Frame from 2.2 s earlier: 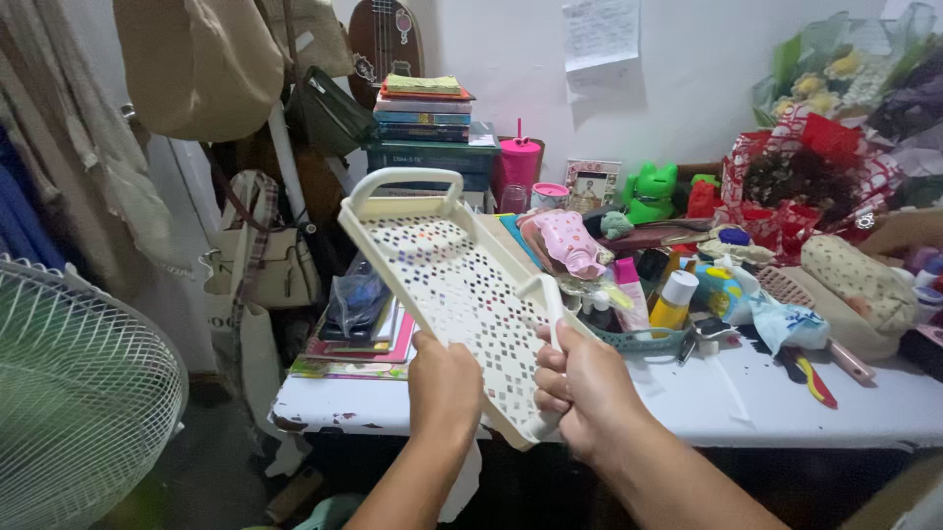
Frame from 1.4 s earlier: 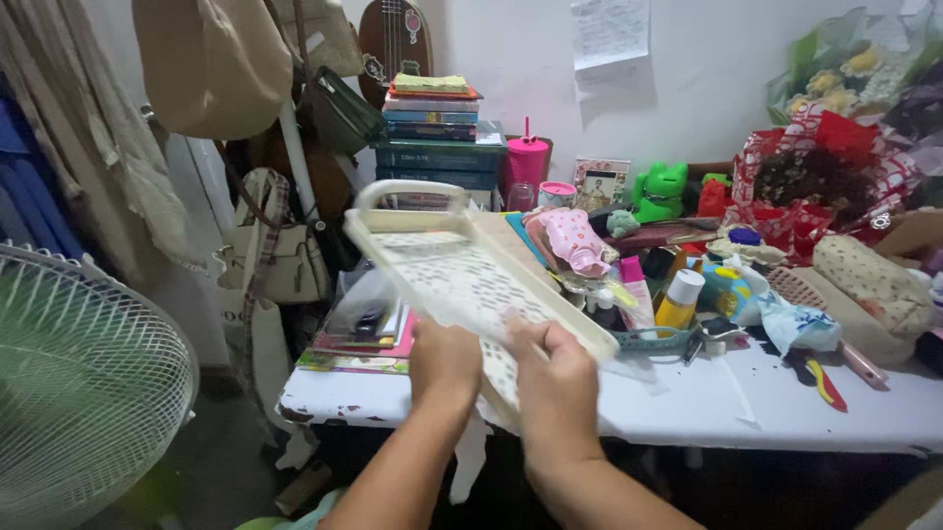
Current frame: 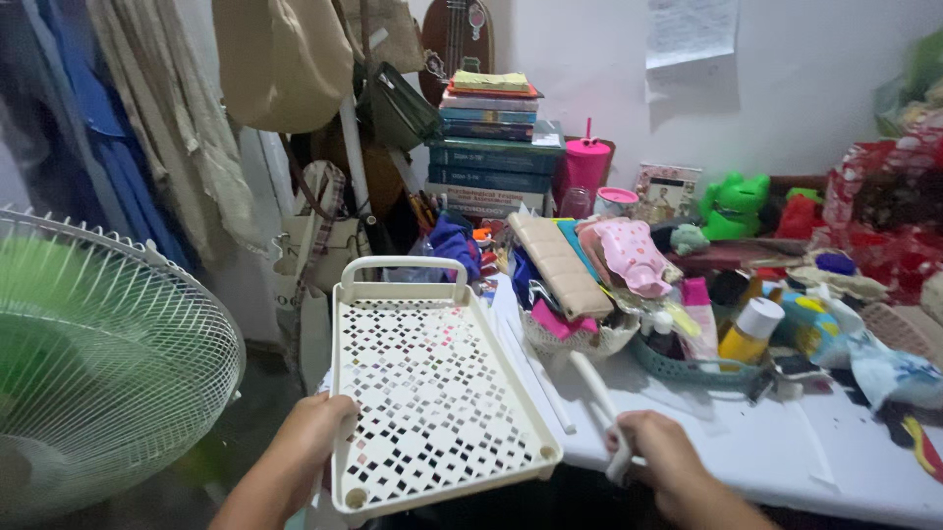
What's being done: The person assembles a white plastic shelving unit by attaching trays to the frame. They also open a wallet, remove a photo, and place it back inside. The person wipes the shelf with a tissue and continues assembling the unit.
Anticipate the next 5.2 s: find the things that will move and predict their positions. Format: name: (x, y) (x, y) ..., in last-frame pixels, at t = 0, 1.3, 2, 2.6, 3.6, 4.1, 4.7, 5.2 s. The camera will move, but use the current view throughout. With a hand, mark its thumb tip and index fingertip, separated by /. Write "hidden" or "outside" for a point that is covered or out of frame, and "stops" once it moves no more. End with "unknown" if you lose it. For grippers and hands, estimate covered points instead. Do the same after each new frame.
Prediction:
white perforated plastic tray: (427, 390) (423, 411) (510, 455) (515, 448) (484, 451) (459, 436) (424, 408) (424, 361)
white curved plastic handle: (601, 405) hidden hidden hidden hidden hidden (540, 359) (529, 373)
white curved plastic handle: (405, 262) (499, 277) (503, 345) (540, 326) (627, 355) (624, 355) (547, 368) (538, 384)
white tissue: (321, 508) hidden hidden hidden hidden hidden (315, 422) (326, 366)
left hand: (353, 411)/(364, 410) (355, 400)/(361, 383) (454, 355)/(453, 362) (465, 367)/(463, 366) (438, 360)/(429, 365) (410, 355)/(407, 360) (320, 306)/(320, 333) (339, 270)/(335, 283)
right hand: (624, 423)/(616, 431) (480, 273)/(497, 287) (478, 347)/(510, 365) (525, 321)/(533, 337) (613, 336)/(607, 342) (619, 345)/(600, 354) (541, 390)/(532, 385) (497, 341)/(494, 312)

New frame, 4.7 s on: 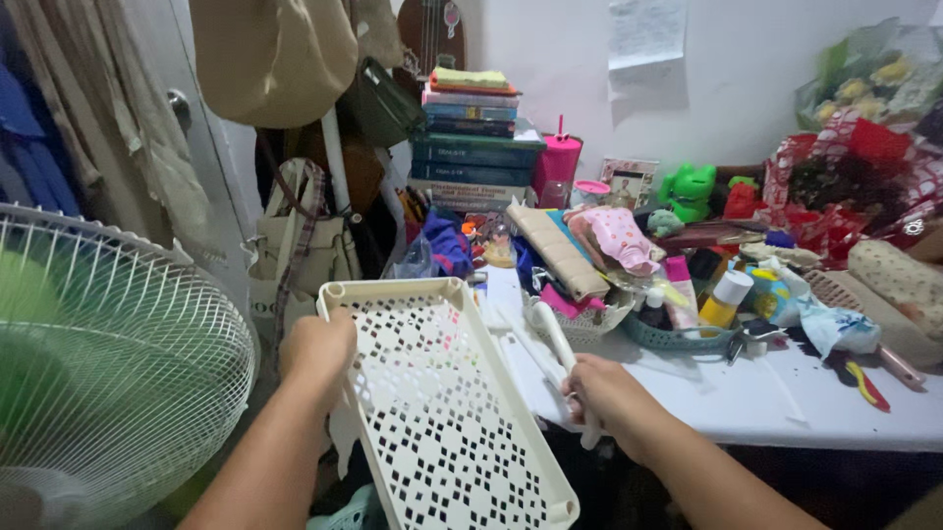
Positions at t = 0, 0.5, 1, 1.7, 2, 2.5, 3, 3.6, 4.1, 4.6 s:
white perforated plastic tray: (439, 412) (432, 366) (438, 324) (457, 319) (466, 310) (466, 310) (466, 310) (466, 310) (466, 310) hidden
white curved plastic handle: (560, 353) (541, 369) hidden hidden hidden (528, 404) (528, 404) (528, 404) (528, 404) hidden
white curved plastic handle: (569, 361) (551, 379) hidden hidden hidden hidden hidden hidden hidden hidden
white tissue: (342, 434) (343, 376) (376, 315) (417, 270) (433, 253) (555, 312) (687, 432) outside outside outside
left hand: (340, 314)/(337, 342) (351, 277)/(343, 291) (383, 233)/(375, 250) (443, 225)/(423, 234) (430, 195)/(440, 198) (515, 281)/(532, 281) (655, 424)/(679, 425) outside outside outside
right hand: (567, 382)/(554, 378) (509, 340)/(501, 313) (504, 321)/(499, 295) (518, 346)/(512, 331) (504, 323)/(498, 320) (575, 323)/(566, 319) (739, 449)/(721, 417) outside outside outside

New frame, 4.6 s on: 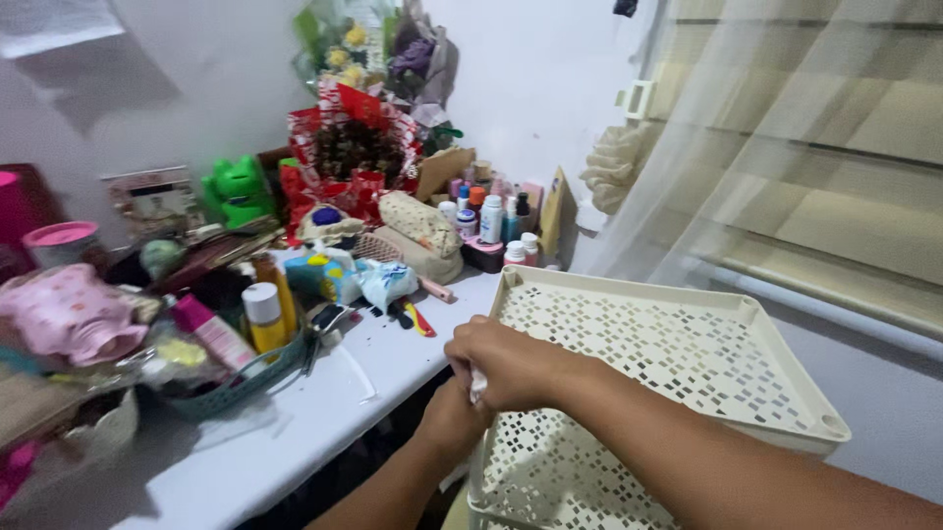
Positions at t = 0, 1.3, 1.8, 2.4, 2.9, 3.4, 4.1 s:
left hand: (492, 399)/(483, 382) (503, 390)/(513, 401) (502, 397)/(510, 390) (495, 401)/(506, 403) (506, 394)/(497, 413) (504, 390)/(504, 414) (506, 402)/(500, 423)
right hand: (478, 396)/(475, 379) (480, 351)/(479, 369) (502, 353)/(470, 362) (497, 354)/(469, 352) (534, 483)/(536, 505) (506, 383)/(500, 381) (540, 378)/(532, 381)

